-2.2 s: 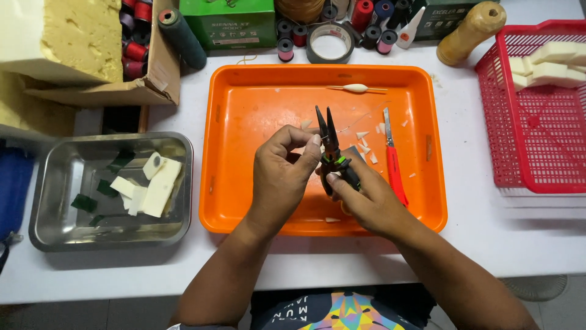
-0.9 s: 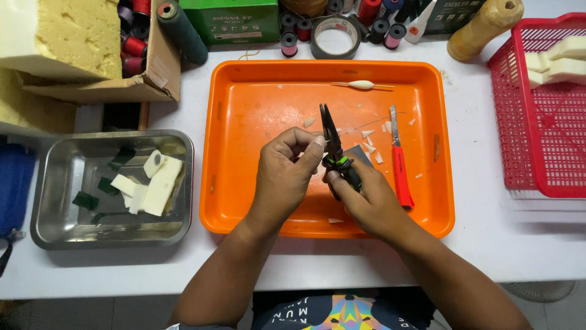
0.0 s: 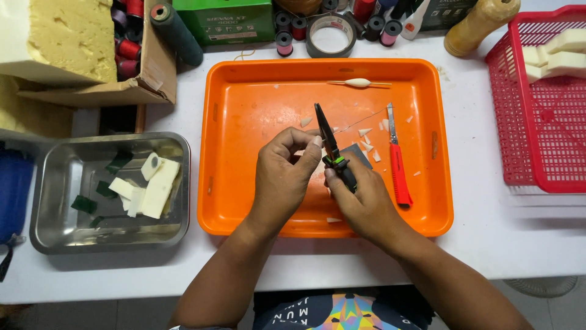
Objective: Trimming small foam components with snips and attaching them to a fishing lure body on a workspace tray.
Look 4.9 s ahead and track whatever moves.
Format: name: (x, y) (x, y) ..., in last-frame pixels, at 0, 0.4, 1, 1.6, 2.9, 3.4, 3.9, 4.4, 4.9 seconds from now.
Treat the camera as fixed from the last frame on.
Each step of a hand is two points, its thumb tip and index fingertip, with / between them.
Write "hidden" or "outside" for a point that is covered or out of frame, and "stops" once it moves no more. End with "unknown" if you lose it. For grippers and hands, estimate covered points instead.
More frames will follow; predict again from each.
black and green needle-nose pliers: (334, 159) (336, 158) (339, 156) (481, 123) (397, 156) (387, 159) (493, 110) (486, 140) (349, 181)
small thin wire piece: (322, 140) (323, 140) (319, 138) (327, 134) (342, 149) (356, 158) (309, 132) (333, 138) (327, 139)
left hand: (320, 141)/(324, 146) (319, 140)/(321, 149) (315, 138)/(317, 145) (322, 137)/(328, 144) (332, 142)/(347, 145) (357, 158)/(357, 157) (302, 132)/(304, 136) (324, 142)/(326, 144) (319, 137)/(326, 142)
right hand: (329, 172)/(326, 177) (328, 167)/(327, 177) (330, 163)/(330, 184) (454, 142)/(464, 125) (368, 154)/(363, 157) (360, 158)/(357, 160) (481, 111)/(498, 101) (462, 142)/(472, 124) (341, 192)/(344, 172)

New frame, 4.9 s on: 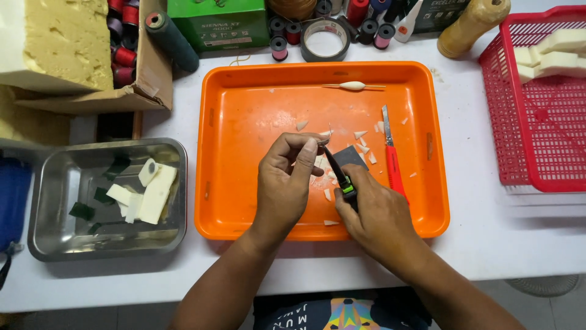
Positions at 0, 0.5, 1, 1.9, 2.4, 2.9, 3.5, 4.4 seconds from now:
black and green needle-nose pliers: (345, 183) (346, 183) (346, 183) (346, 185) (345, 187) (453, 148) (453, 125) (462, 131)
small thin wire piece: (321, 143) (328, 143) (327, 141) (326, 145) (329, 146) (281, 121) (294, 129) (277, 123)
left hand: (313, 141)/(320, 146) (322, 146)/(324, 152) (319, 144)/(323, 147) (318, 146)/(323, 151) (320, 147)/(324, 151) (274, 125)/(285, 129) (285, 133)/(291, 134) (264, 123)/(273, 123)
right hand: (337, 195)/(340, 175) (339, 194)/(345, 176) (338, 193)/(345, 179) (335, 191)/(343, 189) (334, 198)/(341, 190) (436, 154)/(454, 140) (445, 132)/(464, 129) (380, 99)/(378, 97)

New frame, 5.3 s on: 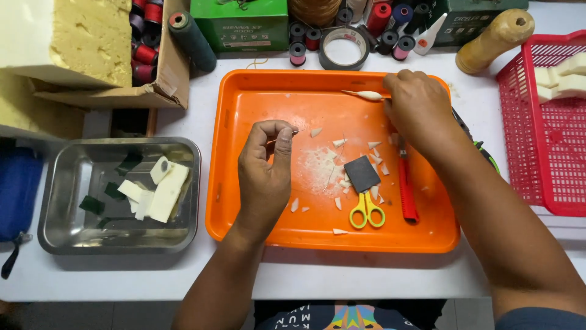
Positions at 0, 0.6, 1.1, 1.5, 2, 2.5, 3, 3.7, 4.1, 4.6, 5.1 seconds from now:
white foam lure body on a stick: (369, 95) (370, 91) (385, 112) (383, 82) (346, 110) (331, 150) (355, 113) (343, 134) (337, 165) (376, 112) (366, 120)
small thin wire piece: (294, 131) (296, 132) (296, 132) (304, 137) (328, 154) (343, 178) (337, 161) (344, 169) (351, 180) (349, 146) (347, 148)
left hand: (282, 131)/(291, 133) (284, 132)/(293, 134) (284, 133)/(293, 135) (293, 136)/(303, 140) (319, 156)/(323, 157) (347, 181)/(339, 173) (326, 157)/(328, 161) (340, 171)/(342, 167) (346, 187)/(348, 192) (343, 147)/(350, 158) (340, 148)/(346, 159)
right hand: (391, 101)/(392, 94) (398, 98)/(398, 100) (432, 107)/(425, 114) (413, 107)/(410, 106) (336, 164)/(335, 160) (350, 172)/(345, 183) (341, 169)/(336, 160) (353, 167)/(345, 173) (356, 178)/(356, 191) (360, 146)/(358, 154) (360, 156)/(356, 157)

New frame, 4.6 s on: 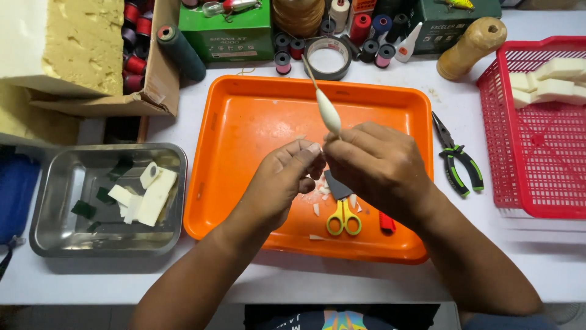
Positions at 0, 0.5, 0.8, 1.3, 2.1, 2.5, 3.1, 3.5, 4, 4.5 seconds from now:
white foam lure body on a stick: (328, 112) (321, 120) (318, 122) (327, 109) (325, 130) (321, 134) (322, 135) (322, 138) (322, 129) (320, 137)
small thin wire piece: (322, 148) (319, 150) (321, 153) (323, 147) (329, 157) (323, 157) (326, 155) (328, 157) (329, 159) (326, 163)
left hand: (316, 149)/(324, 160) (312, 150)/(318, 161) (316, 154)/(314, 154) (316, 144)/(314, 152) (327, 156)/(324, 163) (320, 156)/(320, 164) (324, 153)/(324, 163) (327, 154)/(326, 164) (324, 156)/(322, 165) (321, 163)/(317, 174)
right hand: (328, 147)/(326, 154) (328, 156)/(325, 158) (332, 153)/(325, 158) (332, 154)/(324, 144) (339, 159)/(336, 165) (336, 164)/(329, 167) (339, 166)/(324, 164) (339, 167)/(328, 170) (342, 163)/(329, 165) (335, 170)/(340, 173)

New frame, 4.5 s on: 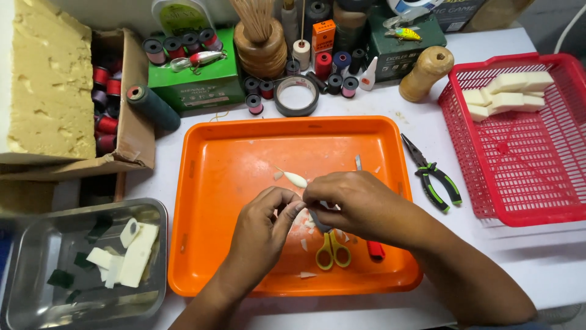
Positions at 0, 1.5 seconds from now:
white foam lure body on a stick: (295, 179) (298, 158)
small thin wire piece: (304, 203) (289, 193)
left hand: (300, 204)/(297, 215) (282, 193)/(286, 198)
right hand: (313, 209)/(318, 213) (315, 202)/(300, 193)

